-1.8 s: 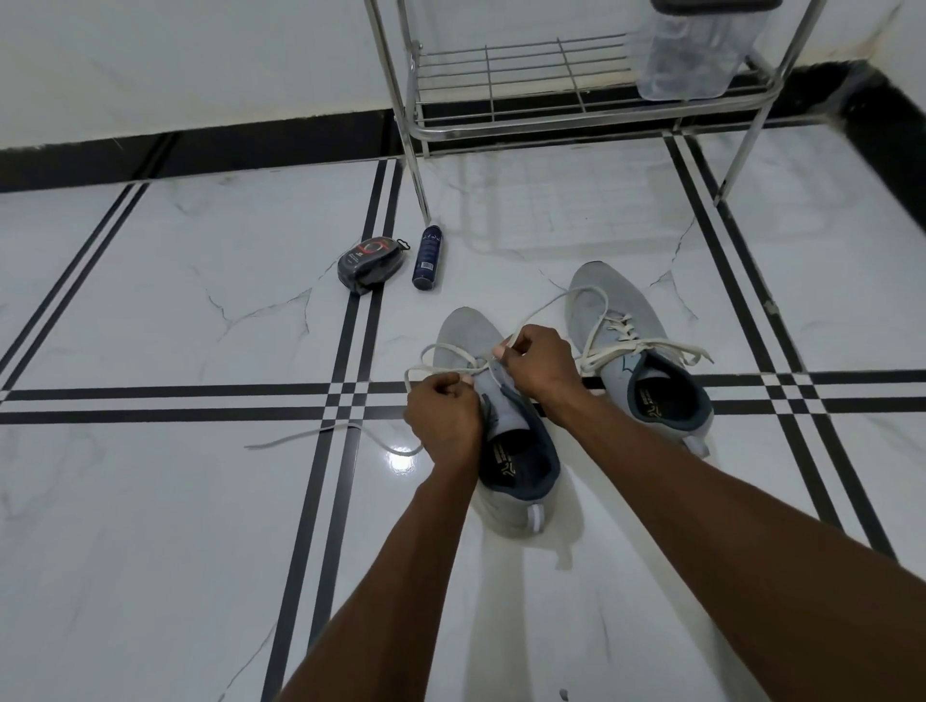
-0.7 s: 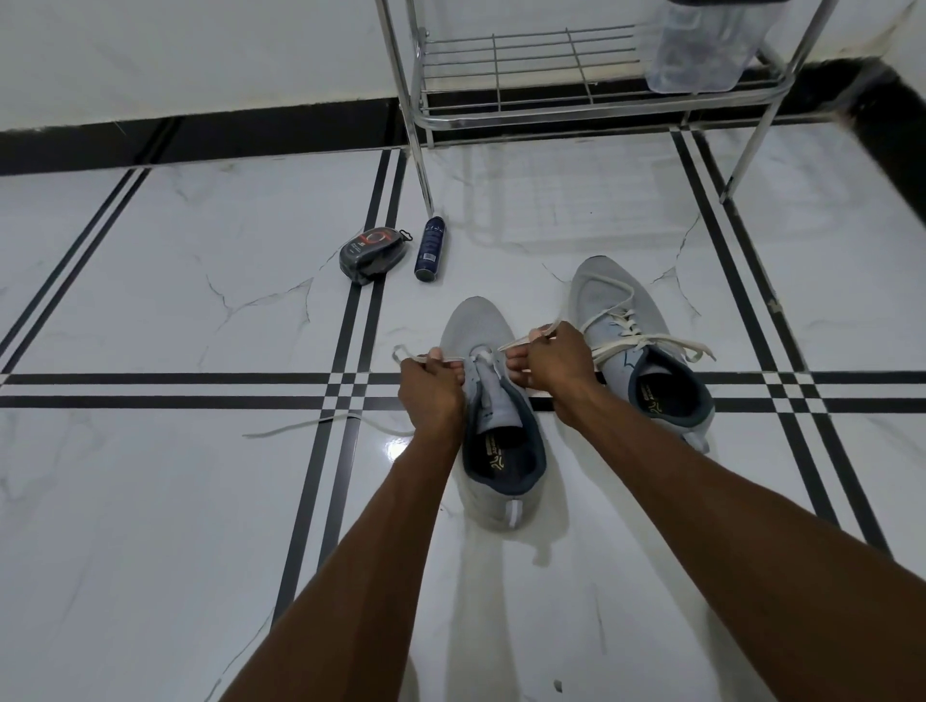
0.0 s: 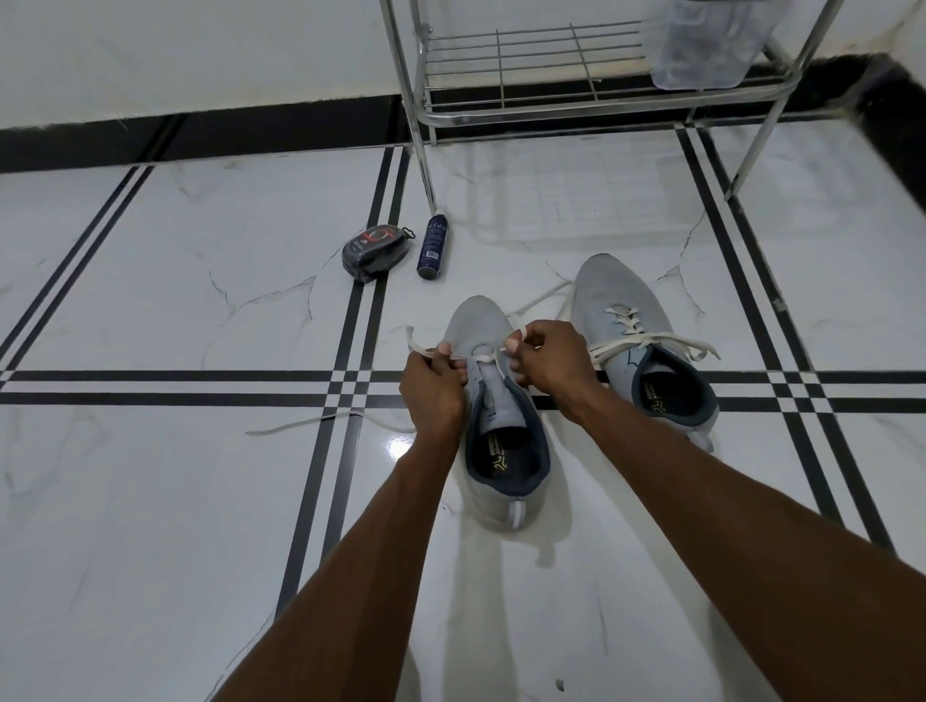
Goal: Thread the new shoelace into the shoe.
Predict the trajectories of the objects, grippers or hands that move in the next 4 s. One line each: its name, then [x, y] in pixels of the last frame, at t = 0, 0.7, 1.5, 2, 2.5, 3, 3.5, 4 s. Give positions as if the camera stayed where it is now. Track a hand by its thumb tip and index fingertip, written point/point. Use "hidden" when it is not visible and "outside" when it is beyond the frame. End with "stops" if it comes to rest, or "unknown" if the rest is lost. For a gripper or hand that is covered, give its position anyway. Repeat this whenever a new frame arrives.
grey sneaker with dark lining: [495, 411] [495, 410] [511, 395] [511, 395] [511, 395] [511, 395] [511, 395] [490, 397]
white shoelace: [483, 358] [484, 356] [491, 334] [484, 137] [457, 40] [457, 116] [475, 340] [474, 349]
left hand: [437, 342]/[448, 357] [459, 346]/[459, 370] [439, 269]/[467, 275] outside outside outside [440, 257]/[441, 259] [470, 352]/[471, 373]
right hand: [512, 342]/[511, 350] [517, 336]/[516, 349] [507, 238]/[488, 256] outside outside outside [530, 274]/[527, 288] [487, 343]/[497, 349]

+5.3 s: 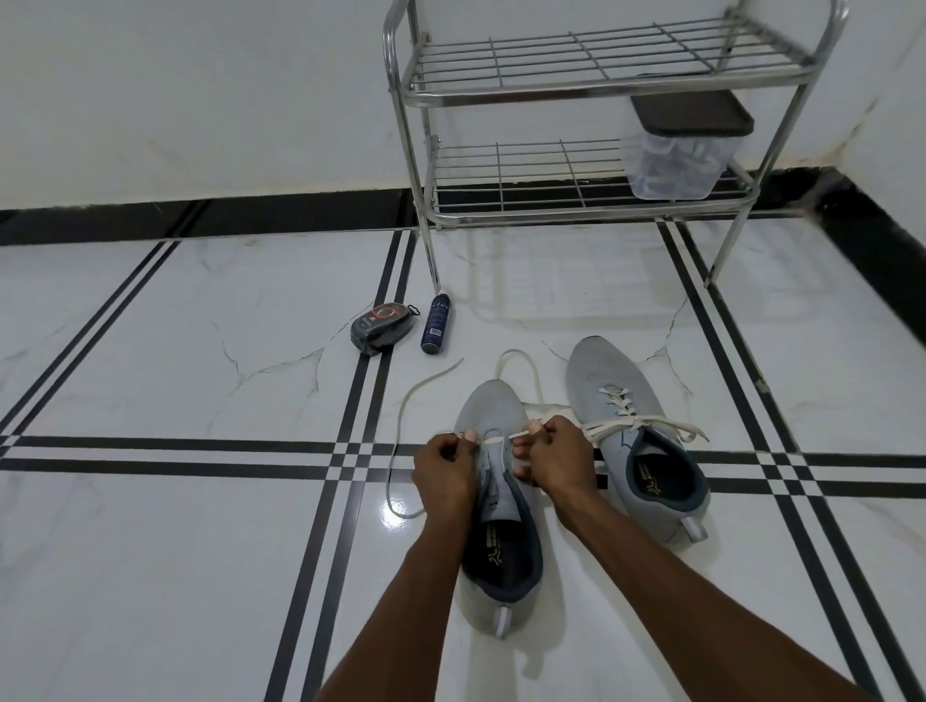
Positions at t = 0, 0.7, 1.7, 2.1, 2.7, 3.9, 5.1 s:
grey sneaker with dark lining: [498, 504] [498, 505] [497, 507] [500, 511] [504, 437] stops
white shoelace: [492, 439] [492, 439] [492, 440] [492, 441] [493, 420] [478, 186] [480, 203]
left hand: [470, 430]/[474, 448] [465, 427]/[473, 447] [462, 430]/[473, 443] [464, 431]/[474, 447] [460, 394]/[481, 402] outside outside
right hand: [535, 421]/[530, 438] [541, 419]/[538, 431] [523, 420]/[520, 439] [524, 424]/[522, 443] [520, 381]/[498, 400] outside outside

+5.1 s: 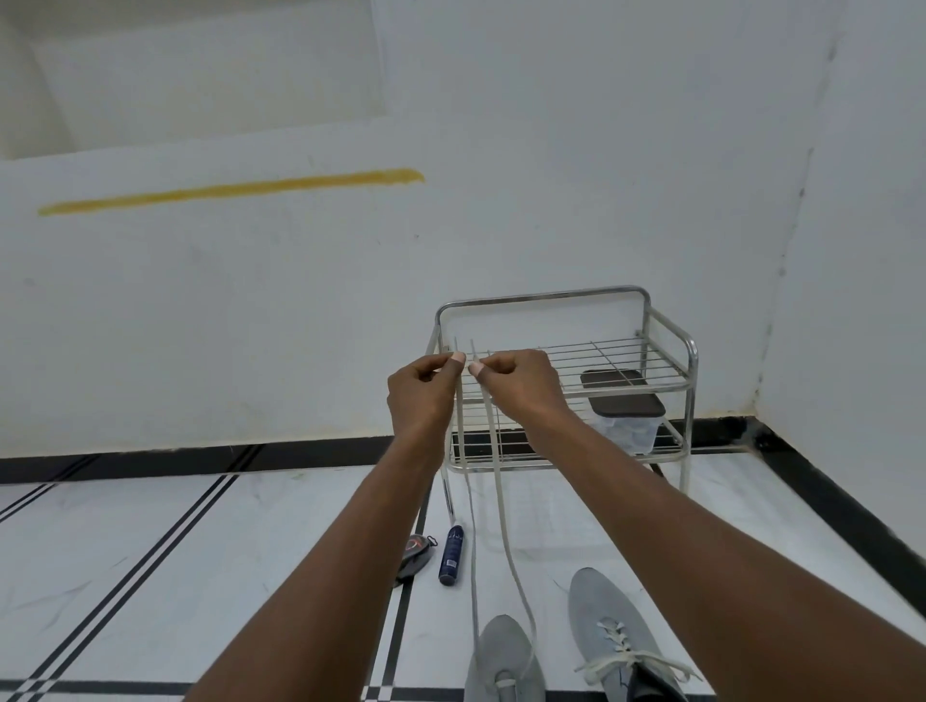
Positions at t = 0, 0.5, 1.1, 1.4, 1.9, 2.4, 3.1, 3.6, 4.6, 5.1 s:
grey sneaker with dark lining: [503, 670] [503, 670] outside outside outside outside outside outside stops
white shoelace: [485, 499] [507, 669] [494, 687] [493, 690] [497, 691] [490, 695] [481, 698] [478, 701] [456, 690] outside
left hand: [461, 354]/[460, 357] [475, 584]/[445, 572] outside outside [490, 699]/outside outside [425, 691]/[404, 687] [453, 695]/[439, 676] [440, 666]/outside [449, 663]/outside
right hand: [475, 362]/[474, 365] [514, 591]/[514, 602] [514, 701]/outside outside [502, 701]/outside outside outside outside [483, 651]/[482, 620] [463, 694]/[459, 701]

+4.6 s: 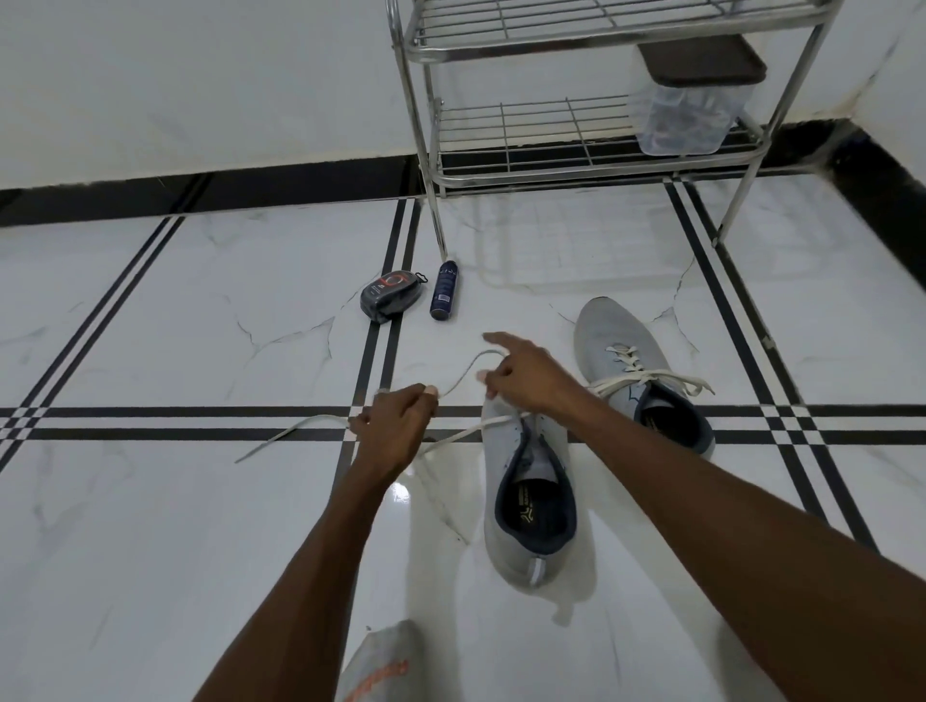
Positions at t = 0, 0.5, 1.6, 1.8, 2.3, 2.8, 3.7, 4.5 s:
white shoelace: [451, 405] [452, 417] [462, 406] [489, 414] [505, 412] [471, 410] [481, 409] [531, 411]
left hand: [432, 385]/[425, 423] [442, 383]/[445, 418] [426, 353]/[423, 353] [469, 373]/[475, 369] [522, 412]/[522, 414] [537, 415]/[533, 417] [526, 424]/[526, 434] [524, 425]/[525, 433]
right hand: [481, 371]/[480, 344] [459, 408]/[455, 415] [507, 393]/[495, 381] [534, 428]/[544, 421] [549, 421]/[542, 425] [545, 422]/[541, 420] [547, 401]/[547, 412] [558, 406]/[549, 366]

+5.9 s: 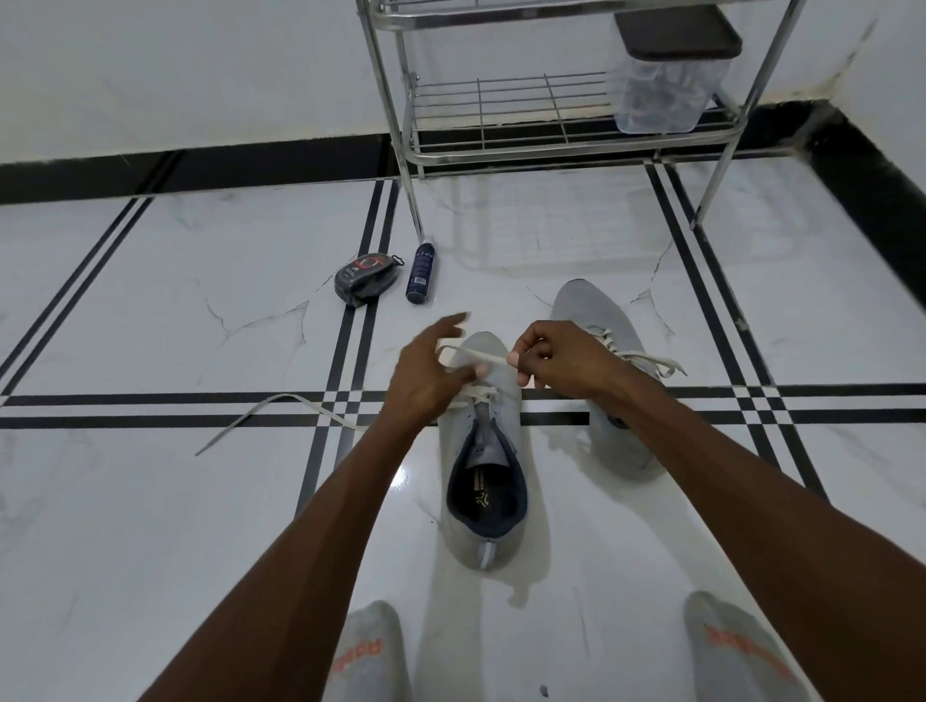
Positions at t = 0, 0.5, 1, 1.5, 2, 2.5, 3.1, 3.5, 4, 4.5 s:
white shoelace: [472, 369] [466, 383] [451, 383] [454, 382] [455, 379] [436, 403] [440, 408] [410, 411] [444, 400] [439, 385]
left hand: [481, 360]/[469, 326] [453, 364]/[434, 356] [489, 421]/[467, 417] [461, 400]/[446, 433] [468, 403]/[469, 417] [401, 392]/[397, 394] [472, 403]/[461, 404] [436, 386]/[436, 369] [431, 374]/[435, 404] [415, 367]/[420, 415]
right hand: [510, 355]/[517, 360] [497, 363]/[490, 376] [484, 392]/[485, 393] [482, 408]/[479, 412] [475, 391]/[486, 398] [486, 417]/[479, 421] [488, 416]/[483, 419] [481, 418]/[472, 418] [467, 389]/[471, 380] [481, 352]/[470, 354]

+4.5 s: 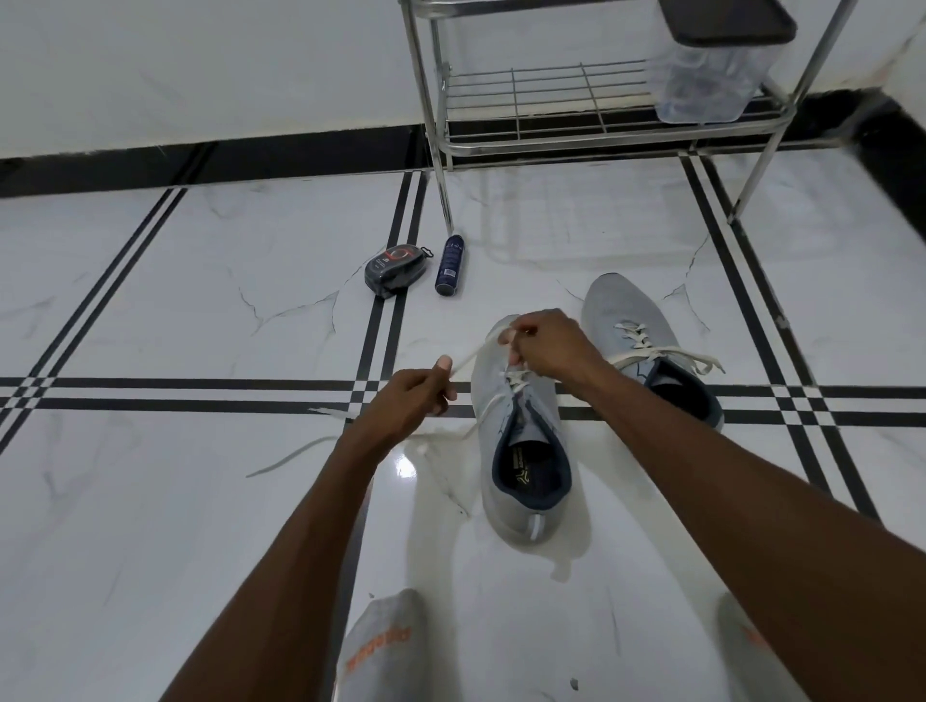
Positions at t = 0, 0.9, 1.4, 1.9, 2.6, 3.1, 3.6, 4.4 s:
white shoelace: [472, 376] [473, 359] [475, 388] [477, 370] [501, 367] [505, 367] [509, 367] [536, 381]
left hand: [450, 358]/[454, 406] [452, 356]/[451, 399] [461, 355]/[461, 391] [441, 326]/[441, 335] [517, 390]/[518, 389] [527, 397]/[528, 391] [529, 385]/[525, 379] [537, 398]/[530, 411]
right hand: [514, 345]/[502, 346] [512, 318]/[506, 282] [480, 377]/[462, 372] [488, 371]/[471, 351] [552, 395]/[541, 400] [550, 399]/[541, 396] [542, 393]/[541, 395] [634, 298]/[626, 302]

